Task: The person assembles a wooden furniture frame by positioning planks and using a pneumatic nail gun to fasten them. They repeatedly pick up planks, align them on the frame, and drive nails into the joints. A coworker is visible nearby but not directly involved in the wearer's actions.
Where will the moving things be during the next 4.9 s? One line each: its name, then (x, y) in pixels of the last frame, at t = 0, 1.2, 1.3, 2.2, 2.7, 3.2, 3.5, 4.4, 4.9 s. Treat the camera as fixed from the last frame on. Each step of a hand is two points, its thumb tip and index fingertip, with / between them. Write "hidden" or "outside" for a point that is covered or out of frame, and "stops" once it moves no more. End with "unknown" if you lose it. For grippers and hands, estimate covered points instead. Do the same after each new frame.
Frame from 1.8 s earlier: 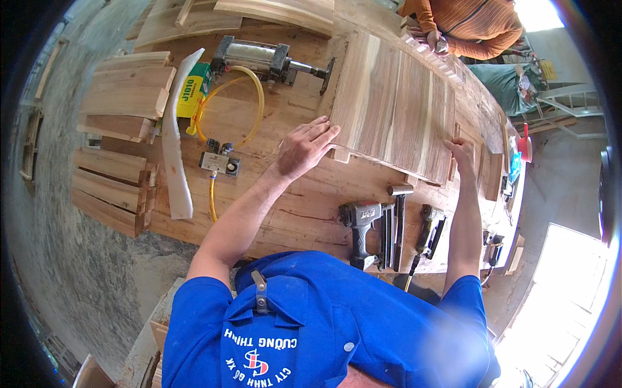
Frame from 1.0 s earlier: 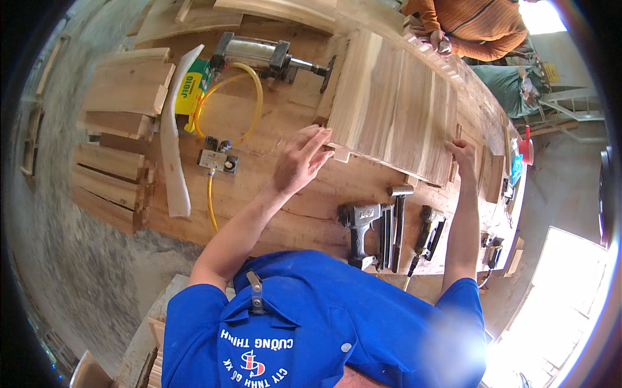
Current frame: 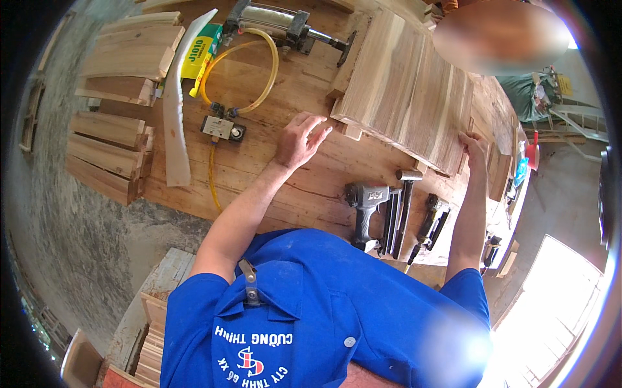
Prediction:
left hand: (327, 129)/(323, 119) (344, 119)/(338, 112) (344, 119)/(337, 111) (316, 151)/(315, 135) (318, 153)/(320, 139) (429, 128)/(435, 106) (432, 99)/(428, 70) stops

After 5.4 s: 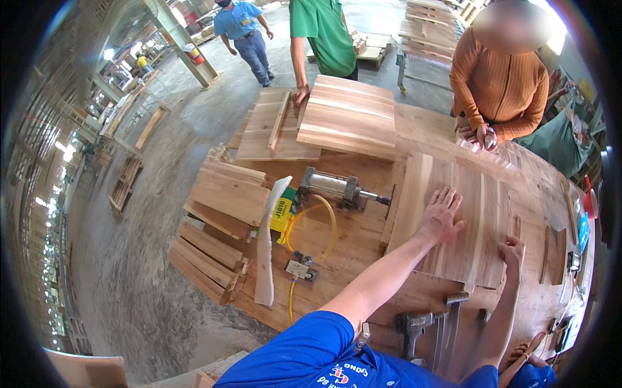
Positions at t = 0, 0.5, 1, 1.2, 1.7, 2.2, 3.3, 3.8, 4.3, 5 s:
wooden frame with striped panel: (453, 221) (463, 225) (465, 235) (464, 229) (465, 235) (458, 225) (455, 221) (454, 218) (461, 219) (459, 232)
grey pneumatic nail gun: (418, 330) (418, 330) (418, 330) (418, 330) (418, 330) (415, 328) (425, 329) (436, 328) (441, 325) (517, 312)
left hand: (462, 221)/(457, 193) (460, 217)/(456, 189) (453, 211)/(451, 185) (449, 207)/(448, 183) (452, 208)/(449, 182) (459, 215)/(457, 191) (468, 205)/(461, 177) (470, 202)/(463, 176) (474, 207)/(468, 181) (459, 201)/(453, 174)
right hand: (500, 245)/(502, 241) (518, 278)/(525, 271) (476, 309)/(479, 303) (462, 308)/(465, 302) (430, 337)/(431, 338) (398, 342)/(413, 335) (406, 344)/(423, 339) (408, 345)/(428, 337) (415, 349)/(430, 341) (511, 311)/(521, 301)

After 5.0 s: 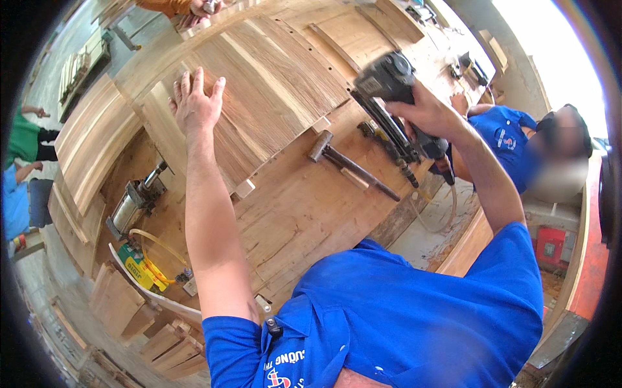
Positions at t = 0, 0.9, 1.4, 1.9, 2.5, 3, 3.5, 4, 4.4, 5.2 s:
wooden frame with striped panel: (251, 102) (248, 99) (247, 97) (238, 103) (227, 110) (235, 102) (232, 107) (222, 86) (238, 96) (238, 96)
grey pneumatic nail gun: (397, 99) (373, 88) (307, 10) (283, 2) (181, 43) (166, 66) (201, 119) (232, 153) (312, 179) (327, 226)
right hand: (388, 105)/(390, 85) (366, 90)/(366, 65) (297, 9)/outside (274, 3)/outside (165, 49)/(168, 35) (151, 77)/(152, 58) (192, 137)/(176, 117) (228, 174)/(210, 143) (315, 198)/(280, 161) (332, 248)/(318, 231)

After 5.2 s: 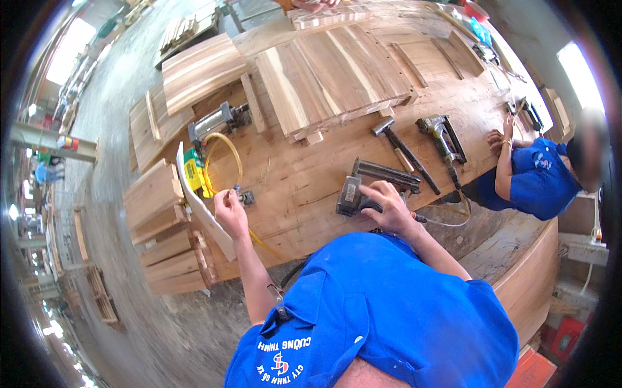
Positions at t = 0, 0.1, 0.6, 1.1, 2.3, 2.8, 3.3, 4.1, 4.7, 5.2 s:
wooden frame with striped panel: (330, 80) (330, 80) (328, 82) (326, 73) (433, 21) (454, 50) (430, 61) (402, 52) stops
wooden plank: (154, 199) (154, 199) (154, 199) (154, 199) (154, 199) (154, 199) (154, 199) (154, 199) (155, 197) (133, 192)
left hand: (230, 189)/(231, 191) (244, 178)/(243, 178) (284, 114)/(286, 125) (265, 98)/(269, 102) (458, 10)/outside (237, 85)/(218, 75) (206, 274)/(195, 270) (183, 285)/(183, 295) (173, 208)/(155, 187) (114, 201)/(123, 181)
right hand: (369, 211)/(362, 186) (372, 193)/(377, 171) (355, 112)/(353, 123) (359, 78)/(361, 87) (415, 58)/(455, 52) (459, 64)/(466, 70) (456, 82)/(446, 79) (416, 84)/(418, 77) (331, 158)/(330, 141) (357, 153)/(356, 141)

